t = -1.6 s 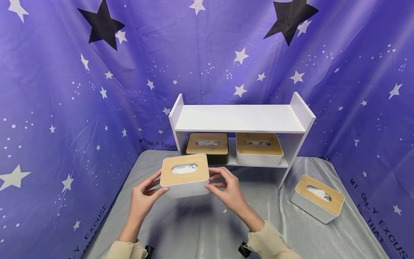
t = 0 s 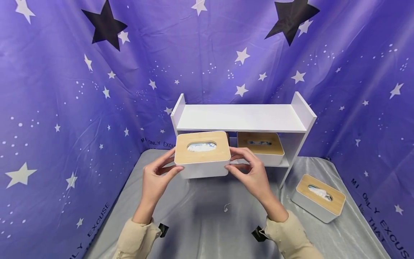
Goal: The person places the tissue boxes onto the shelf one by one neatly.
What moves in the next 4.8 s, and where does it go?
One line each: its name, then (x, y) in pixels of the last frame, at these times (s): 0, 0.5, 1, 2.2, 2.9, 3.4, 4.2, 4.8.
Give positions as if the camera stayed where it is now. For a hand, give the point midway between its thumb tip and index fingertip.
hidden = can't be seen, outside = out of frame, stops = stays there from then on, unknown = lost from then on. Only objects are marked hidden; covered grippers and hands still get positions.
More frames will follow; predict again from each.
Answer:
white tissue box with wooden lid: (202, 154) (207, 141) (209, 130) (212, 112) (210, 110) stops
left hand: (181, 158) (186, 144) (187, 132) (192, 110) (191, 104) stops
right hand: (230, 158) (236, 146) (238, 134) (238, 113) (235, 107) (233, 106) (233, 109) (236, 115)

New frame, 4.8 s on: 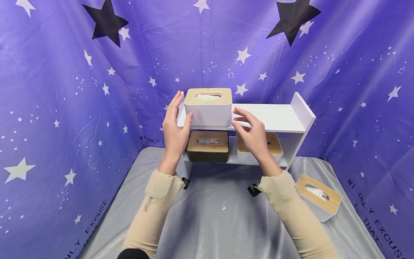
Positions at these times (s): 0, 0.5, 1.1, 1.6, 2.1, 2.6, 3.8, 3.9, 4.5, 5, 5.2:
left hand: (190, 102) (196, 107) (205, 119) (219, 129) (235, 139) (249, 148) (270, 168) (271, 169) (280, 174) (290, 179) (293, 181)
right hand: (237, 114) (244, 118) (247, 125) (250, 132) (258, 141) (265, 149) (288, 171) (290, 172) (307, 181) (325, 188) (330, 190)

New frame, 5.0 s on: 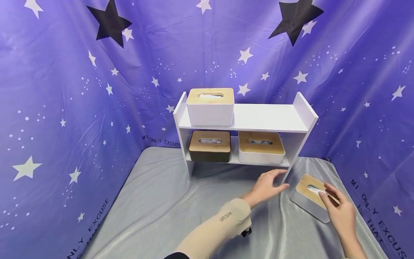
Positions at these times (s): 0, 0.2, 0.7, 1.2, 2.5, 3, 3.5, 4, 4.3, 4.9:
white tissue box with wooden lid: (316, 198) (316, 198) (316, 198) (318, 198) (324, 200) (335, 190) (335, 181) (330, 177) (326, 172) (315, 155)
left hand: (292, 179) (296, 181) (299, 190) (304, 196) (307, 199) (315, 190) (313, 179) (307, 176) (304, 173) (292, 158)
right hand: (328, 188) (333, 190) (344, 199) (346, 209) (351, 209) (364, 200) (367, 191) (365, 187) (362, 183) (351, 162)

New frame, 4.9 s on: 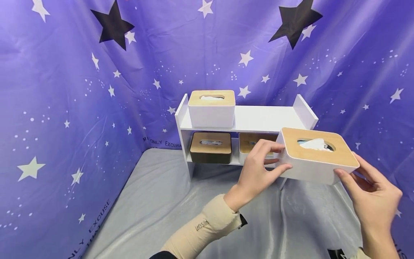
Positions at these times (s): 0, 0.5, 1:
white tissue box with wooden lid: (316, 155) (300, 136) (289, 122)
left hand: (293, 158) (278, 137) (268, 122)
right hand: (351, 163) (333, 141) (318, 124)

